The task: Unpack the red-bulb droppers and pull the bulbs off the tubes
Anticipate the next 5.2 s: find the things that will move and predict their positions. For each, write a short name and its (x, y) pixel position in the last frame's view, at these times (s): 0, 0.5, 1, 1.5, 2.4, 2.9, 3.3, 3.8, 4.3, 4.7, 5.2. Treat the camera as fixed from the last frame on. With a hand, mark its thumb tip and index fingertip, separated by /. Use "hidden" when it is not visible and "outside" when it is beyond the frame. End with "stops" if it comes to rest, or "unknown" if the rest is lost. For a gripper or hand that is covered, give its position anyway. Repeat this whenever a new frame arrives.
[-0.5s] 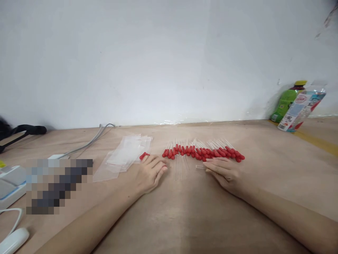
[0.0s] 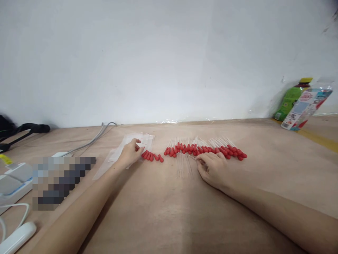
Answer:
red rubber bulb: (138, 147) (140, 149) (143, 152) stops
clear dropper tube: (199, 161) (191, 165) (191, 165) hidden hidden hidden hidden hidden hidden hidden hidden
red rubber bulb: (166, 152) (166, 152) (167, 151) (180, 165) (182, 170) (183, 174) (150, 142) (141, 148) stops
clear dropper tube: hidden hidden (172, 143) (192, 163) (188, 171) (191, 175) (202, 159) (197, 163) (190, 166) (190, 166) hidden
red rubber bulb: (168, 150) (168, 150) (168, 150) (168, 150) (168, 150) (168, 150) (168, 150) (168, 150) (168, 150) (166, 146) (174, 162)
clear dropper tube: hidden hidden hidden hidden hidden (169, 142) (169, 142) (169, 142) (169, 142) (169, 139) (186, 161)
left hand: (144, 147)/(142, 143) (157, 149)/(156, 150) (166, 147)/(164, 149) (174, 167)/(177, 164) (184, 172)/(184, 171) (184, 177)/(184, 176) (148, 145)/(152, 142) (142, 144)/(141, 146) (166, 146)/(162, 152) (165, 146)/(163, 152) (171, 164)/(174, 160)
right hand: (201, 161)/(198, 162) (190, 168)/(190, 163) (193, 164)/(192, 161) (195, 168)/(190, 153) (190, 174)/(185, 171) (197, 178)/(189, 174) (207, 161)/(200, 156) (200, 164)/(197, 165) (190, 172)/(192, 167) (192, 171)/(191, 161) (193, 172)/(189, 154)

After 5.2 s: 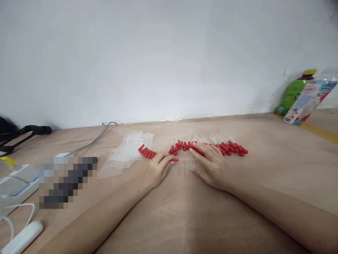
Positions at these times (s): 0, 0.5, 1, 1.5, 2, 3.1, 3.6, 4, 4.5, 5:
red rubber bulb: (174, 160) (182, 168) (183, 173) (174, 169) (142, 146) stops
clear dropper tube: (186, 159) (187, 168) (188, 173) (200, 167) (200, 158) (194, 164) hidden hidden hidden hidden
red rubber bulb: hidden (170, 151) (170, 151) (170, 151) (170, 151) (170, 146) (180, 166) (180, 170) (183, 171) (183, 175)
clear dropper tube: hidden hidden hidden hidden hidden (173, 139) (195, 167) (191, 170) (188, 171) (190, 176)
left hand: (172, 162)/(174, 157) (183, 171)/(184, 167) (184, 174)/(182, 174) (174, 169)/(175, 171) (144, 147)/(144, 143) (169, 147)/(167, 149) (175, 168)/(175, 166) (184, 174)/(186, 167) (184, 173)/(184, 174) (184, 175)/(184, 176)
right hand: (193, 169)/(190, 151) (191, 171)/(186, 166) (192, 175)/(187, 173) (205, 169)/(195, 165) (204, 160)/(200, 158) (197, 164)/(196, 159) (196, 170)/(190, 156) (195, 171)/(188, 167) (191, 174)/(187, 174) (192, 177)/(189, 176)

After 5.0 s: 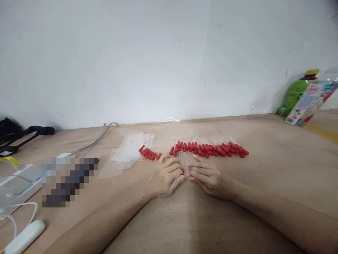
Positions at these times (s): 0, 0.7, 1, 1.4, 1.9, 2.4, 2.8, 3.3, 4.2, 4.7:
red rubber bulb: (183, 176) (162, 160) (142, 143) (141, 147) stops
clear dropper tube: (190, 176) (202, 161) (200, 159) (199, 160) (192, 164) hidden hidden hidden hidden hidden
red rubber bulb: (172, 151) (172, 151) (172, 151) (172, 151) (171, 150) (165, 151) (177, 168) (180, 169) (184, 170) (182, 174)
clear dropper tube: hidden (175, 142) (175, 142) (175, 142) (174, 142) (173, 143) (192, 167) (188, 169) (189, 170) (190, 174)
left hand: (184, 176)/(184, 177) (162, 160)/(166, 161) (142, 144)/(144, 142) (147, 144)/(146, 144) (171, 153)/(169, 155) (162, 155)/(162, 156) (171, 172)/(173, 170) (184, 174)/(185, 168) (186, 173)/(186, 171) (185, 174)/(185, 174)
right hand: (192, 178)/(189, 177) (207, 165)/(202, 162) (202, 161)/(196, 157) (201, 158)/(199, 159) (191, 173)/(192, 163) (193, 168)/(190, 154) (194, 165)/(189, 156) (193, 170)/(189, 167) (193, 174)/(188, 171) (197, 176)/(190, 174)

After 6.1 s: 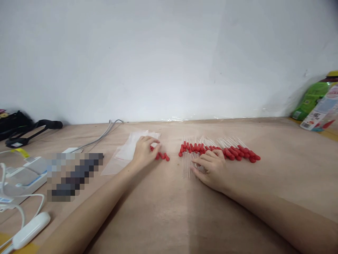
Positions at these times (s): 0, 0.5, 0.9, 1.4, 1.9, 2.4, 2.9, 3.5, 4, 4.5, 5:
red rubber bulb: (182, 149) (182, 147) (172, 145) (180, 166) (185, 171) (185, 174) (178, 174) (152, 148) hidden hidden hidden
clear dropper tube: (183, 140) (183, 140) (176, 135) (195, 166) (191, 171) (193, 174) (201, 173) (208, 158) (203, 166) (200, 165) hidden
red rubber bulb: (181, 154) (181, 154) (181, 154) (181, 154) (181, 154) (181, 154) (181, 154) (181, 154) (181, 154) (173, 148) (177, 159)
clear dropper tube: hidden hidden (181, 143) (181, 143) (181, 143) (181, 143) (181, 143) (181, 143) (181, 143) (179, 142) (191, 156)
left hand: (160, 144)/(160, 144) (185, 150)/(179, 150) (171, 149)/(169, 151) (174, 167)/(175, 165) (187, 171)/(187, 170) (187, 174)/(187, 173) (182, 175)/(182, 175) (153, 150)/(155, 148) (177, 153)/(171, 154) (172, 151)/(169, 153) (175, 163)/(172, 163)
right hand: (193, 165)/(193, 164) (189, 174)/(191, 166) (195, 165)/(193, 156) (196, 167)/(193, 164) (193, 173)/(189, 170) (199, 176)/(193, 176) (208, 177)/(197, 173) (213, 161)/(208, 159) (207, 165)/(204, 164) (201, 175)/(199, 165) (205, 165)/(204, 147)

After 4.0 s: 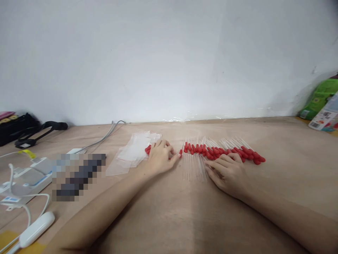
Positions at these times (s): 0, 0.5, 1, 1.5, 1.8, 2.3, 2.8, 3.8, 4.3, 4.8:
red rubber bulb: (181, 152) (174, 150) (178, 162) (185, 170) (187, 172) (188, 174) (187, 175) (153, 149) hidden hidden
clear dropper tube: (183, 144) (180, 143) (193, 158) (194, 170) (195, 172) (194, 175) (197, 177) (211, 164) (205, 168) (205, 168)
left hand: (178, 154)/(173, 155) (173, 152)/(171, 154) (176, 164)/(174, 164) (188, 175)/(189, 167) (190, 173)/(192, 170) (192, 176)/(191, 173) (190, 178)/(189, 176) (159, 148)/(157, 150) (186, 143)/(182, 146) (183, 141)/(182, 148)
right hand: (210, 167)/(207, 165) (203, 177)/(201, 167) (207, 166)/(206, 148) (203, 172)/(196, 168) (198, 177)/(192, 168) (199, 177)/(194, 175) (207, 180)/(198, 178) (216, 166)/(212, 167) (206, 178)/(203, 166) (207, 176)/(205, 163)

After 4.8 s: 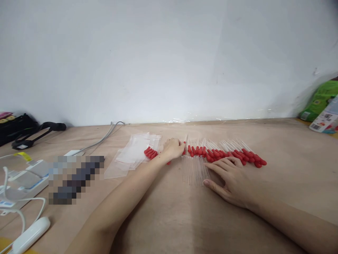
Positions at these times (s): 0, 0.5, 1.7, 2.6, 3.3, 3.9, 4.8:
red rubber bulb: (184, 147) (175, 165) (190, 178) (169, 158) (155, 153) (153, 152) hidden
clear dropper tube: (186, 138) (190, 164) (196, 179) (204, 166) (211, 164) (209, 171) (207, 172)
left hand: (183, 143)/(181, 150) (172, 167)/(172, 168) (192, 181)/(192, 177) (168, 160)/(172, 158) (157, 154)/(161, 154) (160, 149)/(162, 148) unknown
right hand: (207, 179)/(205, 166) (206, 172)/(203, 154) (200, 180)/(194, 178) (215, 171)/(208, 165) (219, 169)/(220, 172) (213, 175)/(213, 175) (210, 173)/(208, 167)

